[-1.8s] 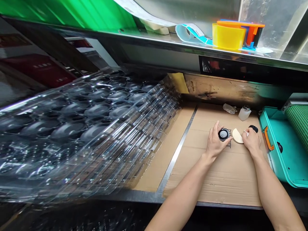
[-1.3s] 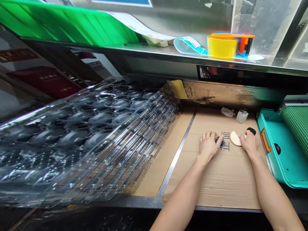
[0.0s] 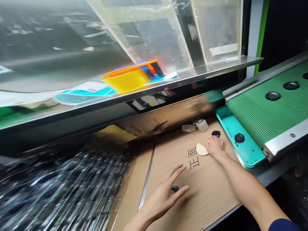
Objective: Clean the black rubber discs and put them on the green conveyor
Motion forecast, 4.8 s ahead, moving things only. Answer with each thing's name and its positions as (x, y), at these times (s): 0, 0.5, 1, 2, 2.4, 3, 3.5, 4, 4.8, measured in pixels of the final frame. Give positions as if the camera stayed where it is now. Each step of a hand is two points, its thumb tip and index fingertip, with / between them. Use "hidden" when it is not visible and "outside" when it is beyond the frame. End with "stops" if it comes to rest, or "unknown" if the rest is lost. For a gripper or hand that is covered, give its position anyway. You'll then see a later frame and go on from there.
black rubber disc: (273, 96) (273, 96) (217, 118) (183, 157) (184, 157) (186, 159) (187, 159) (185, 158) (191, 160)
cream half-round sponge: (202, 150) (202, 150) (202, 150) (186, 153) (184, 152) (184, 151) (182, 152) (174, 165) (173, 160)
small white cloth: (209, 142) hidden hidden (217, 150) stops
left hand: (187, 186)/(190, 168) (271, 98)/(266, 93) (226, 124)/(217, 112) (180, 150)/(191, 147) (183, 153)/(186, 149) (184, 154)/(188, 152) (184, 154)/(188, 152) (181, 152)/(186, 150) (186, 153)/(190, 151)

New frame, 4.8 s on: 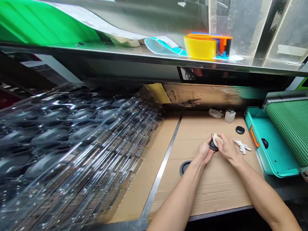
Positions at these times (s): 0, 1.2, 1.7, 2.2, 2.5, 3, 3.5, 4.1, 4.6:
black rubber disc: (213, 145) (211, 142) (207, 140) (207, 137) (207, 137) (214, 144) (215, 146) (217, 149) (217, 151)
cream half-round sponge: (217, 140) (218, 138) (226, 137) (222, 137) stops
small white cloth: (243, 146) (243, 146) (243, 146) (243, 150) (243, 151) (220, 143) hidden hidden hidden
left hand: (210, 137)/(215, 137) (209, 137)/(216, 136) (203, 135)/(210, 133) (203, 132)/(210, 131) (202, 132)/(210, 132) (210, 133)/(219, 141) (212, 134)/(221, 146) (214, 136)/(220, 149) (213, 136)/(218, 148)
right hand: (217, 141)/(216, 137) (214, 141)/(217, 140) (224, 135)/(225, 134) (235, 137)/(239, 135) (241, 142)/(243, 138) (221, 137)/(219, 140) (218, 142)/(217, 143) stops

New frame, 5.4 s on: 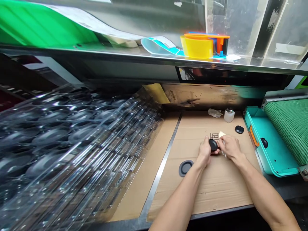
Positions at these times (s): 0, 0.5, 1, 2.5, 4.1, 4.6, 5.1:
black rubber disc: (213, 145) (209, 142) (210, 141) (214, 138) (197, 128) stops
black rubber disc: hidden hidden hidden hidden outside outside (262, 115)
small white cloth: (223, 152) (241, 153) stops
left hand: (208, 136)/(217, 142) (207, 138)/(216, 138) (206, 133)/(217, 136) (221, 143)/(206, 126) (294, 122)/(293, 117) outside (257, 113)/(256, 111)
right hand: (221, 139)/(220, 142) (236, 141)/(237, 143) (226, 139)/(226, 132) (221, 142)/(218, 137) unknown

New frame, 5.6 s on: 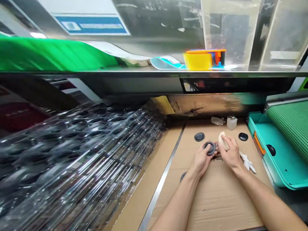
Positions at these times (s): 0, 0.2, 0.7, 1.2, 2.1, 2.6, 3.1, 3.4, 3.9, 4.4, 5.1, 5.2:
cream half-round sponge: (223, 141) (214, 146) (218, 141) (215, 143) (219, 146) (214, 158) (212, 155) (221, 144) (219, 144) (222, 148) (225, 148) (225, 148)
small white cloth: (248, 163) (248, 163) (248, 163) (248, 163) (248, 163) (248, 163) (248, 163) (248, 163) (248, 163) (243, 157) (235, 149) (230, 149)
left hand: (211, 142)/(211, 140) (208, 141)/(214, 141) (213, 143)/(217, 142) (211, 141)/(216, 142) (205, 138)/(211, 139) (209, 140)/(216, 142) (209, 141)/(216, 142) (209, 141)/(216, 141) (212, 142)/(218, 142) (200, 139)/(212, 143) (206, 143)/(213, 144) (207, 144)/(213, 145)
right hand: (221, 144)/(221, 135) (211, 154)/(210, 145) (214, 151)/(213, 144) (213, 152)/(212, 145) (217, 151)/(218, 139) (214, 154)/(212, 150) (215, 152)/(212, 147) (220, 144)/(220, 138) (220, 145)/(221, 138) (225, 142)/(226, 138) (232, 138)/(233, 141) (228, 139)/(228, 142)

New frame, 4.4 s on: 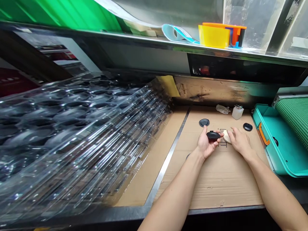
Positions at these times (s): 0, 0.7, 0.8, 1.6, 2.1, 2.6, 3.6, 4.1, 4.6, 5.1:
black rubber disc: (213, 135) (215, 136) (216, 137) (224, 146) (223, 138) (224, 139) (193, 159) (187, 161) stops
black rubber disc: (275, 141) (275, 141) (275, 141) (275, 141) (275, 141) (275, 141) (275, 141) (275, 141) (272, 145) (253, 122)
small white cloth: (247, 145) (243, 138) (239, 137) (231, 152) hidden hidden hidden hidden hidden hidden
left hand: (206, 126)/(218, 131) (212, 130)/(219, 132) (213, 131)/(219, 133) (223, 131)/(228, 140) (234, 142)/(220, 121) (236, 142)/(222, 123) (200, 155)/(194, 153) (211, 161)/(203, 146) (284, 147)/(281, 143) (263, 121)/(258, 122)
right hand: (230, 132)/(231, 128) (238, 128)/(238, 131) (235, 128)/(234, 131) (225, 140)/(223, 142) (241, 135)/(240, 136) (241, 135)/(240, 135) (239, 135)/(238, 134) (237, 136)/(237, 133) unknown

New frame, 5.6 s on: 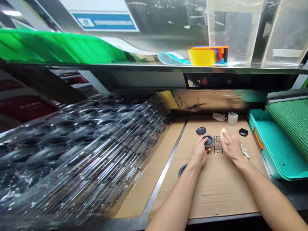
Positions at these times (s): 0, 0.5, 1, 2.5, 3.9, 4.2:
black rubber disc: (208, 141) (213, 139) (213, 141) (213, 142) (216, 144) (215, 143)
cream half-round sponge: (224, 135) (216, 136) (215, 138) (219, 145) (219, 141) (229, 136)
left hand: (208, 138)/(208, 135) (210, 136)/(216, 134) (213, 137)/(219, 135) (209, 136)/(214, 134) (214, 138)/(220, 137) (212, 136)/(218, 137)
right hand: (221, 140)/(221, 135) (214, 143)/(214, 138) (215, 143)/(215, 138) (219, 143)/(219, 140) (220, 141)/(221, 140) (229, 135)/(230, 134)

